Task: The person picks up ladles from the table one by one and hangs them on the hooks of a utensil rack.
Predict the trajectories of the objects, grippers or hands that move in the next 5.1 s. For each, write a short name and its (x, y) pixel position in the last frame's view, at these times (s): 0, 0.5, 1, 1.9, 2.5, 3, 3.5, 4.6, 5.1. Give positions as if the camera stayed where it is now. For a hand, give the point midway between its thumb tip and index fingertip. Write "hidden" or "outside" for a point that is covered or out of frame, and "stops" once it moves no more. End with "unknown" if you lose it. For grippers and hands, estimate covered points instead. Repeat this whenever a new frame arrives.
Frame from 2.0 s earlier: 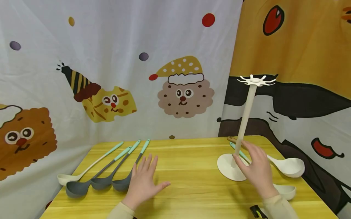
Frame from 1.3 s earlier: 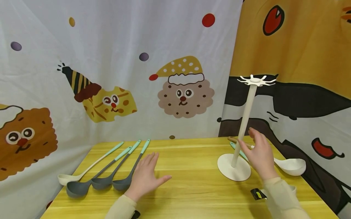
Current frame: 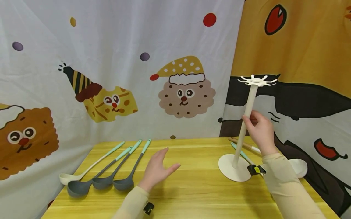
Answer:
white utensil rack: (244, 127) (243, 127) (236, 128) (206, 128) (193, 128) (189, 129) stops
left hand: (174, 156) (178, 149) (177, 145) (163, 142) (156, 144) (155, 145) (155, 148) (151, 157) (143, 158)
right hand: (246, 116) (245, 115) (237, 115) (204, 115) (192, 116) (187, 117) stops

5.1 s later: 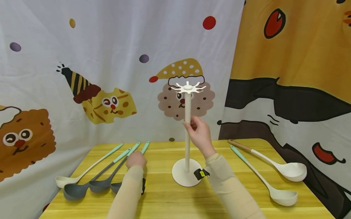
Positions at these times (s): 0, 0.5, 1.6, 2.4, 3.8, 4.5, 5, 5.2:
gray ladle with mint handle: (135, 166) (135, 166) (144, 159) (150, 151) (160, 129) (164, 123) (167, 123) (169, 124)
left hand: (141, 160) (138, 161) (147, 157) (152, 153) (162, 130) (168, 126) (170, 125) (171, 126)

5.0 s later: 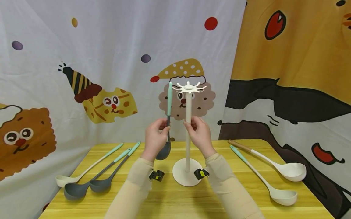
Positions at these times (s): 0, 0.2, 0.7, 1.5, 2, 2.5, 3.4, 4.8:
gray ladle with mint handle: (168, 122) (170, 124) (175, 125) (179, 124) stops
left hand: (171, 125) (172, 126) (177, 128) (179, 129) (168, 132) (161, 137) (152, 144) (138, 151)

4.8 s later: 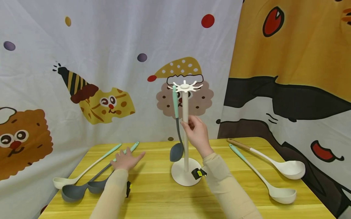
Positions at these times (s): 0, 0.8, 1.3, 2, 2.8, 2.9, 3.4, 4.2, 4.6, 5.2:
gray ladle with mint handle: (117, 167) (117, 167) (117, 167) (117, 166) (123, 160) (125, 159) (131, 155) (140, 151) (142, 149) (144, 142)
left hand: (136, 151) (128, 162) (121, 165) (118, 166) (123, 161) (124, 160) (131, 157) (141, 152) (143, 152) (145, 146)

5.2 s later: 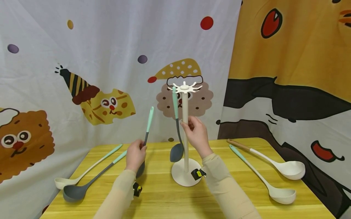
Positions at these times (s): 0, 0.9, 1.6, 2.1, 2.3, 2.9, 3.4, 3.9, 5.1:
gray ladle with mint handle: (145, 143) (151, 133) (158, 130) (164, 132) (165, 132) (169, 133) (173, 134) stops
left hand: (146, 147) (154, 137) (161, 136) (166, 137) (168, 138) (172, 140) (176, 141) (177, 140) (167, 142)

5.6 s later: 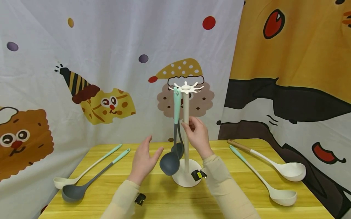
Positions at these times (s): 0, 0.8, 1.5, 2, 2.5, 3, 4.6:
gray ladle with mint handle: (179, 127) (179, 127) (179, 127) (177, 125) (179, 121) stops
gray ladle with mint handle: (175, 133) (175, 133) (175, 133) (171, 129) (171, 122) stops
left hand: (157, 142) (142, 146) (132, 150) (126, 152) (122, 154) (121, 156) (112, 170)

